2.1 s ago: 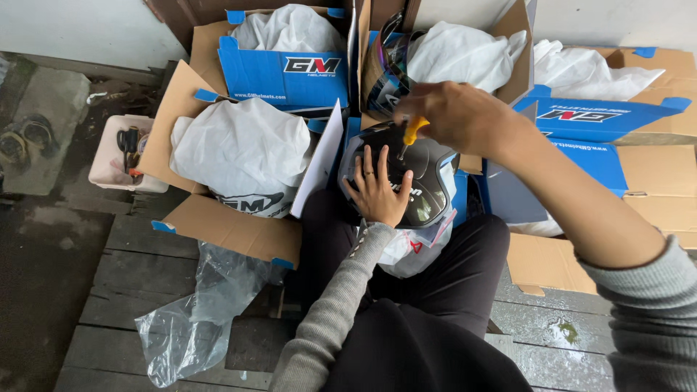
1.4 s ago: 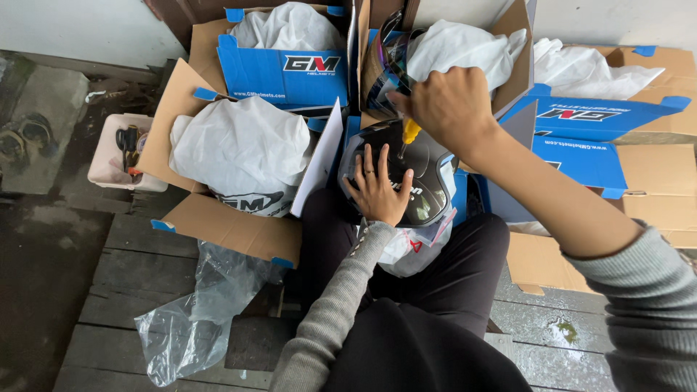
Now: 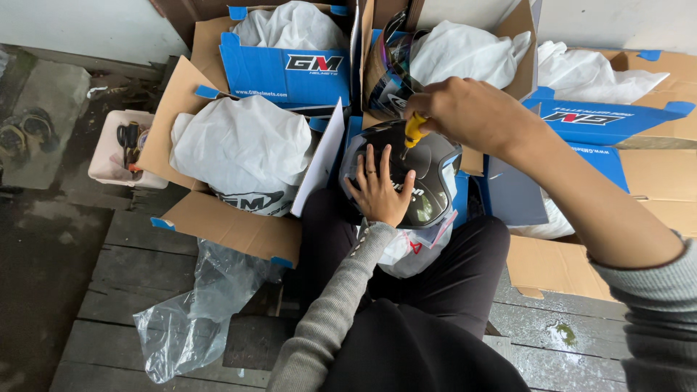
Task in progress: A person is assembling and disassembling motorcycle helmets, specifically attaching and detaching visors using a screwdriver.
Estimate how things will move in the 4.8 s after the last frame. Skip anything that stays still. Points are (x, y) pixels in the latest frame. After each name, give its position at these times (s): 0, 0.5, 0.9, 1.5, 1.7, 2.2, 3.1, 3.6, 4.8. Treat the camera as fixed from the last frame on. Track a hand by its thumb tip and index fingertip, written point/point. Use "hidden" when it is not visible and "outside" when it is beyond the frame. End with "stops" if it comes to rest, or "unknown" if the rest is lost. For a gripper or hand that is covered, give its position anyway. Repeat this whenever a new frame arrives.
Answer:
black motorcycle helmet: (401, 174) (402, 175) (402, 174) (404, 177) (404, 172) (389, 162) (385, 180) (412, 167) (400, 179)
yellow-handled screwdriver: (413, 132) (411, 137) (411, 139) (416, 143) (450, 85) (451, 168) (445, 157) (420, 168) (437, 167)
left hand: (415, 176)/(389, 149) (414, 176)/(389, 150) (414, 177)/(389, 151) (414, 175)/(388, 149) (408, 164)/(381, 139) (379, 137)/(353, 124) (392, 151)/(383, 159) (429, 169)/(413, 167) (391, 195)/(389, 177)
right hand: (424, 134)/(422, 120) (429, 140)/(418, 129) (409, 135)/(427, 118) (426, 125)/(429, 114) (491, 85)/(471, 80) (447, 179)/(450, 180) (441, 193)/(457, 179) (420, 206)/(432, 189) (440, 197)/(446, 176)

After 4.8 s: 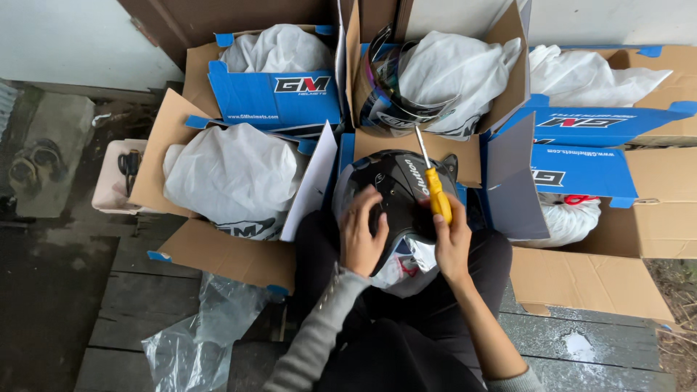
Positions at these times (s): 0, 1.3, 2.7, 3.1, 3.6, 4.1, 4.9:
black motorcycle helmet: (396, 203) (404, 207) (403, 208) (397, 215) (398, 217) (399, 214) (407, 211)
yellow-handled screwdriver: (435, 187) (456, 156) (484, 146) (418, 188) (417, 192) (421, 196) (461, 155)
black helmet side cover plate: (448, 167) (449, 163) (450, 161) (398, 210) (392, 212) (395, 212) (398, 222)
left hand: (387, 220)/(384, 202) (395, 221)/(366, 194) (399, 226)/(370, 198) (390, 233)/(375, 201) (405, 231)/(389, 194) (400, 228)/(395, 198) (417, 247)/(395, 205)
right hand: (439, 218)/(444, 196) (442, 171)/(464, 165) (451, 169)/(467, 152) (408, 214)/(419, 200) (408, 219)/(419, 208) (411, 216)/(423, 209) (449, 169)/(459, 155)

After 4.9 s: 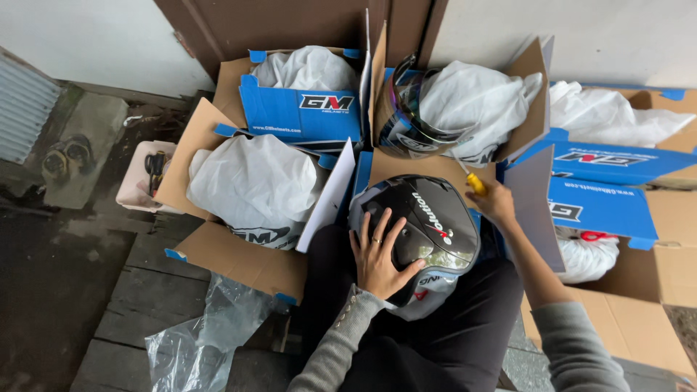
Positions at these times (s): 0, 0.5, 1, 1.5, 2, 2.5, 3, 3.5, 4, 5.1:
yellow-handled screwdriver: (475, 183) (480, 180) (485, 178) (491, 175) (416, 226) (455, 211) (461, 232) (438, 232) (423, 218) (427, 206)
black helmet side cover plate: (408, 243) (406, 242) (405, 239) (411, 240) (409, 240) (417, 239) (418, 239) (416, 238) (417, 235) (417, 230)
left hand: (425, 269)/(406, 226) (423, 266)/(403, 224) (419, 265)/(401, 221) (424, 267)/(411, 222) (427, 260)/(405, 214) (427, 260)/(416, 220) (427, 258)/(417, 219) (426, 258)/(418, 219) (425, 257)/(405, 212) (427, 252)/(406, 208)
right hand: (462, 195)/(473, 183) (445, 203)/(444, 192) (454, 218)/(453, 213) (474, 188)/(485, 189) (417, 239)/(423, 232) (461, 237)/(466, 211) (470, 254)/(478, 228) (445, 248)/(443, 233) (422, 210)/(445, 197) (437, 192)/(450, 187)

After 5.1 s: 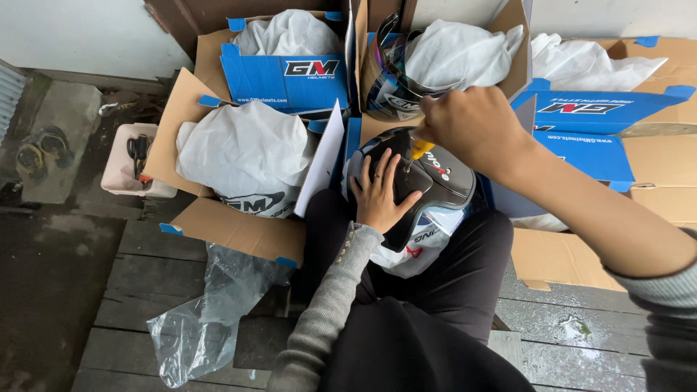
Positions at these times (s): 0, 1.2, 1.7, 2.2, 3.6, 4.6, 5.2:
right hand: (429, 132)/(440, 126) (419, 146)/(420, 128) (415, 145)/(434, 130) (416, 128)/(440, 131) (415, 143)/(442, 126) (427, 155)/(431, 134) (408, 159)/(418, 137)

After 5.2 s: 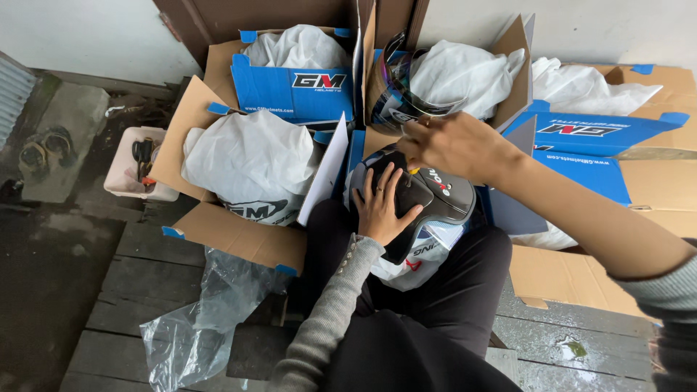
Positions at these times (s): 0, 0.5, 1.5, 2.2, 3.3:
black motorcycle helmet: (413, 200) (413, 200) (411, 201) (407, 200) (422, 144)
yellow-handled screwdriver: (414, 168) (421, 171) (480, 173) (460, 164) hidden
black helmet side cover plate: (413, 195) (415, 196) (407, 199) (397, 203) hidden
left hand: (422, 215)/(401, 175) (424, 216)/(403, 176) (420, 218)/(398, 178) (409, 224)/(387, 182) (378, 123)/(365, 92)
right hand: (411, 174)/(421, 153) (420, 156)/(438, 143) (470, 172)/(480, 176) (437, 163)/(435, 171) (509, 150)/(468, 151)

